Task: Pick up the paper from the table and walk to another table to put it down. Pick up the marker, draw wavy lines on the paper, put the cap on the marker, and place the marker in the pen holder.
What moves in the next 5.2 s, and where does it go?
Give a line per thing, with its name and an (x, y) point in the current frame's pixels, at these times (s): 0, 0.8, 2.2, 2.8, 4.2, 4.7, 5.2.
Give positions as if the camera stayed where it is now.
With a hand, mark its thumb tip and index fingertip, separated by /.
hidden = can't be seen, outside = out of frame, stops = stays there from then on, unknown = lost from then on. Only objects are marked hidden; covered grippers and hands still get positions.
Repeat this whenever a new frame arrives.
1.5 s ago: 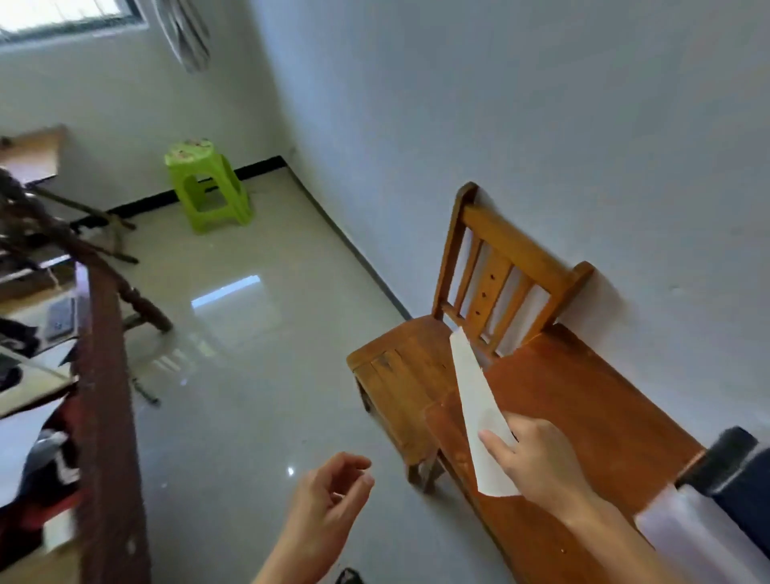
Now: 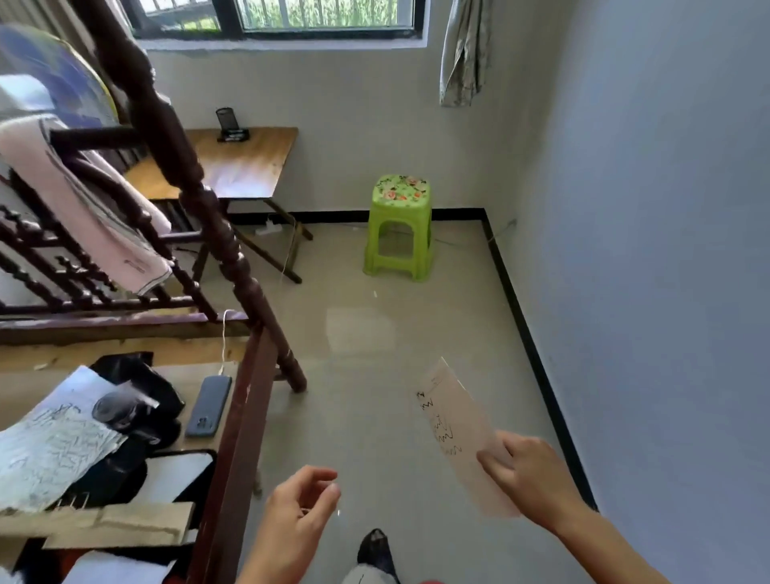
white paper with wavy lines: (464, 436) (389, 178) (276, 88) (238, 94) (250, 162) stops
left hand: (342, 492)/(344, 491) (326, 193)/(324, 195) (245, 98)/(246, 97) (222, 93)/(222, 93) (264, 165)/(256, 170) stops
right hand: (483, 454)/(507, 472) (398, 181)/(409, 188) (282, 85)/(288, 90) (242, 89)/(244, 94) (265, 160)/(256, 163) (238, 142)/(235, 141) (243, 138)/(244, 142)

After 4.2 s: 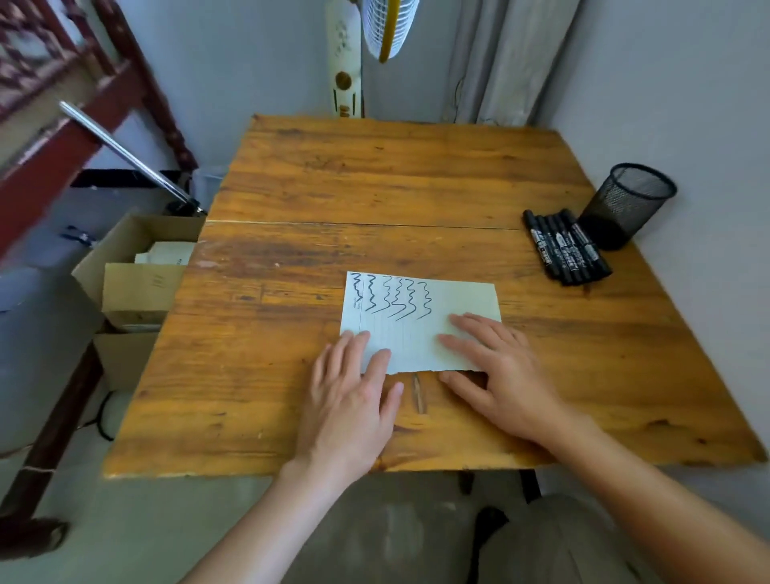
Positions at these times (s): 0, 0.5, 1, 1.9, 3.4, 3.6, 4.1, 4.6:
white paper with wavy lines: (421, 323) (433, 336) stops
black marker: (540, 244) (545, 239) (521, 251) outside (493, 299) (492, 306) (490, 336) (564, 363)
black marker cap: (529, 219) (541, 222) (503, 231) outside (370, 373) (369, 371) (369, 370) (395, 371)
left hand: (394, 382)/(382, 357) (405, 387)/(393, 360) (408, 390)/(394, 363) (463, 582)/outside (382, 352)/(378, 339) (380, 353)/(376, 340) (380, 349)/(378, 337) (419, 341)/(392, 382)
right hand: (443, 376)/(440, 342) (538, 258)/(547, 250) (533, 268)/(530, 276) outside (485, 288)/(479, 292) (488, 294)/(481, 299) (484, 323)/(477, 327) (593, 323)/(577, 348)

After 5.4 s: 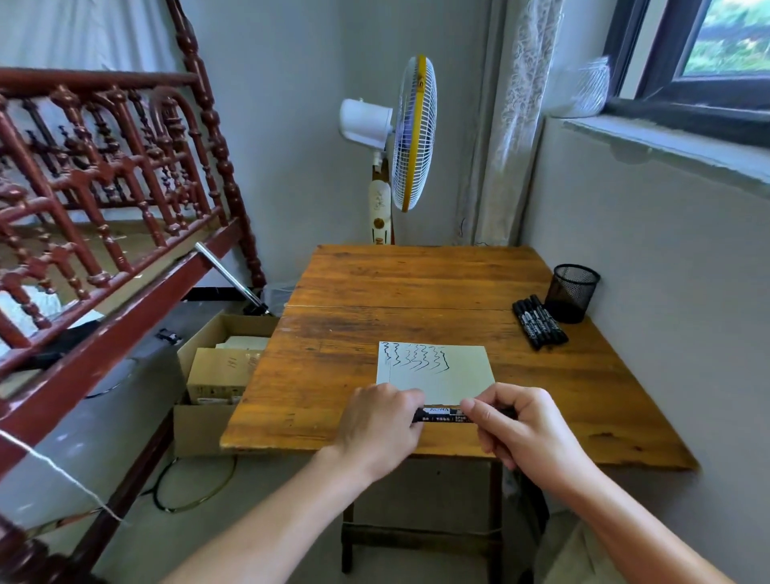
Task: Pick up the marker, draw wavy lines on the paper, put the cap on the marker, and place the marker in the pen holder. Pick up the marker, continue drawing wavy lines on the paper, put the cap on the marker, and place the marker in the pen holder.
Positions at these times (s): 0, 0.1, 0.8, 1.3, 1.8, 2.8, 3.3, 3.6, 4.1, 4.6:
black marker: (448, 414) (454, 415) (582, 268) (566, 280) stops
black marker: (526, 326) (526, 326) (526, 326) (526, 326) (497, 317) (470, 393) (471, 375) (499, 343) (480, 351) (487, 360)
black marker cap: (417, 414) (427, 413) (565, 272) hidden hidden hidden hidden hidden hidden hidden
black marker cap: hidden hidden hidden hidden (473, 314) (434, 406) (438, 382) (402, 371) (412, 396) (412, 394)
left hand: (425, 405)/(423, 402) (427, 405)/(424, 407) (428, 379)/(405, 359) (429, 379)/(408, 367) (421, 377)/(405, 356) (453, 410)/(433, 423) (445, 385)/(434, 397) (415, 369)/(397, 383) (423, 385)/(422, 375) (422, 385)/(422, 375)
right hand: (462, 400)/(471, 424) (470, 398)/(477, 427) (587, 259)/(587, 267) (556, 277)/(562, 267) (515, 313)/(513, 325) (461, 382)/(467, 397) (471, 359)/(476, 383) (498, 332)/(493, 341) (474, 345)/(473, 345) (481, 356)/(478, 357)

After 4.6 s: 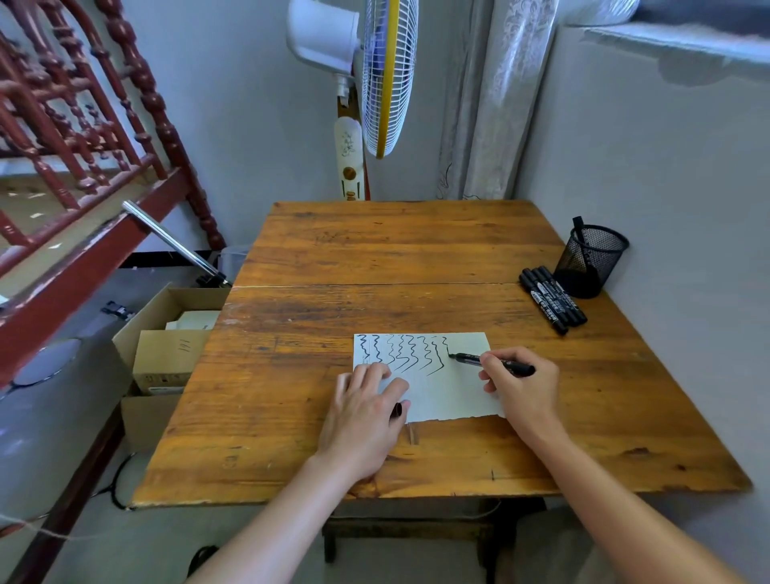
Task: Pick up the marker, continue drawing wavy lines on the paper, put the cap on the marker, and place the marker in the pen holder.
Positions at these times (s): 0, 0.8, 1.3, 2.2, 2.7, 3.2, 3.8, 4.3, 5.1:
black marker: (492, 362) (511, 380) (465, 425) (524, 374) (609, 240) (596, 258) stops
black marker: (543, 305) (543, 305) (543, 305) (543, 305) (543, 305) (535, 295) (490, 332) (478, 411) (493, 412)
black marker cap: (396, 411) (384, 405) (409, 434) (476, 381) hidden hidden hidden hidden hidden
black marker cap: hidden hidden hidden hidden hidden (526, 280) (466, 314) (431, 423) (443, 425)
left hand: (409, 399)/(408, 382) (405, 391)/(381, 414) (416, 428)/(408, 445) (484, 400)/(471, 394) (433, 406)/(416, 400) (432, 403)/(417, 402) (420, 406)/(411, 377) (442, 407)/(428, 418) (443, 420)/(437, 428)
right hand: (484, 357)/(481, 358) (533, 360)/(510, 370) (480, 408)/(469, 424) (541, 360)/(528, 375) (609, 226)/(605, 237) (529, 303)/(543, 300) (509, 345)/(509, 355) (463, 405)/(463, 426) (477, 401)/(487, 444)

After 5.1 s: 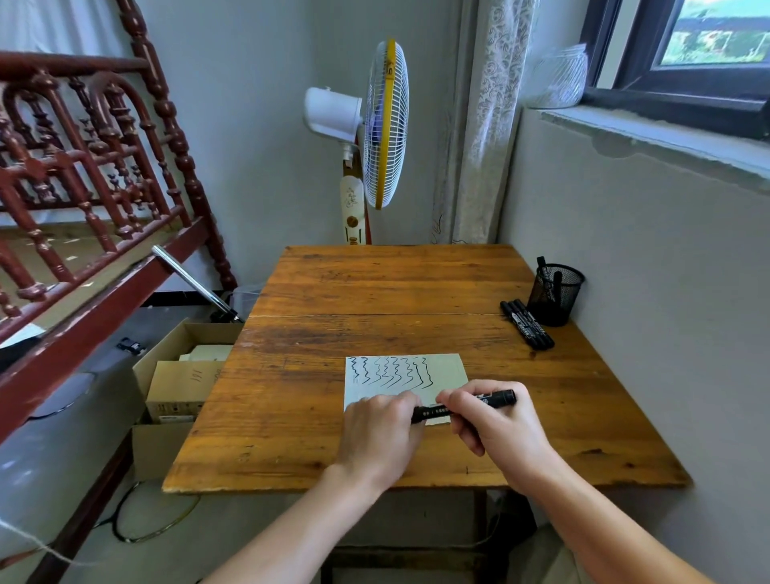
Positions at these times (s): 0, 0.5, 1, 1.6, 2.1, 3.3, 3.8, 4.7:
black marker: (460, 406) (471, 393) (462, 362) (461, 369) (483, 369) (462, 420) (476, 420) (572, 267)
black marker cap: (419, 414) (404, 404) (389, 429) (391, 429) (392, 428) (419, 424) (431, 429) hidden
left hand: (421, 414)/(415, 420) (406, 399)/(399, 416) (400, 417)/(399, 411) (399, 416)/(398, 411) (398, 415)/(397, 410) (421, 435)/(416, 425) (439, 429)/(426, 441) (410, 416)/(399, 402)
right hand: (443, 391)/(450, 423) (460, 383)/(458, 401) (454, 360)/(459, 358) (455, 374)/(457, 372) (474, 366)/(478, 363) (465, 401)/(453, 412) (474, 411)/(463, 417) (574, 259)/(572, 261)

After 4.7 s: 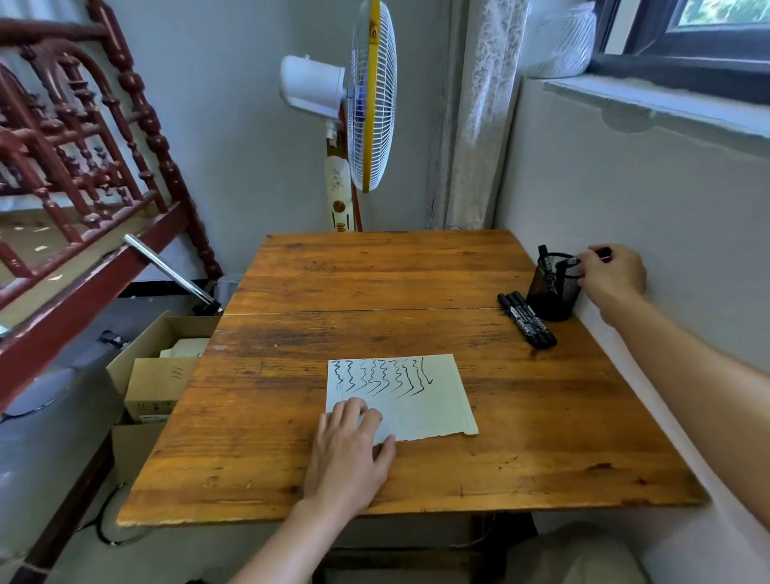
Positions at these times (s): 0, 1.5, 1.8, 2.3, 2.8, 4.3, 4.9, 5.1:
black marker: (582, 261) (575, 283) stops
black marker: (521, 321) (423, 446) (430, 452) (507, 381) (475, 364) (477, 425) (444, 446) (445, 454)
left hand: (398, 431)/(387, 414) (391, 452)/(367, 468) (399, 465)/(370, 491) (393, 439)/(393, 414) (394, 441)/(396, 415) (398, 436)/(372, 463) (398, 456)/(383, 481) (401, 459)/(393, 470)
right hand: (583, 250)/(581, 252) (420, 449)/(426, 465) (428, 481)/(420, 461) (501, 386)/(501, 380) (470, 358)/(466, 354) (488, 417)/(477, 422) (452, 456)/(443, 448) (446, 476)/(441, 462)

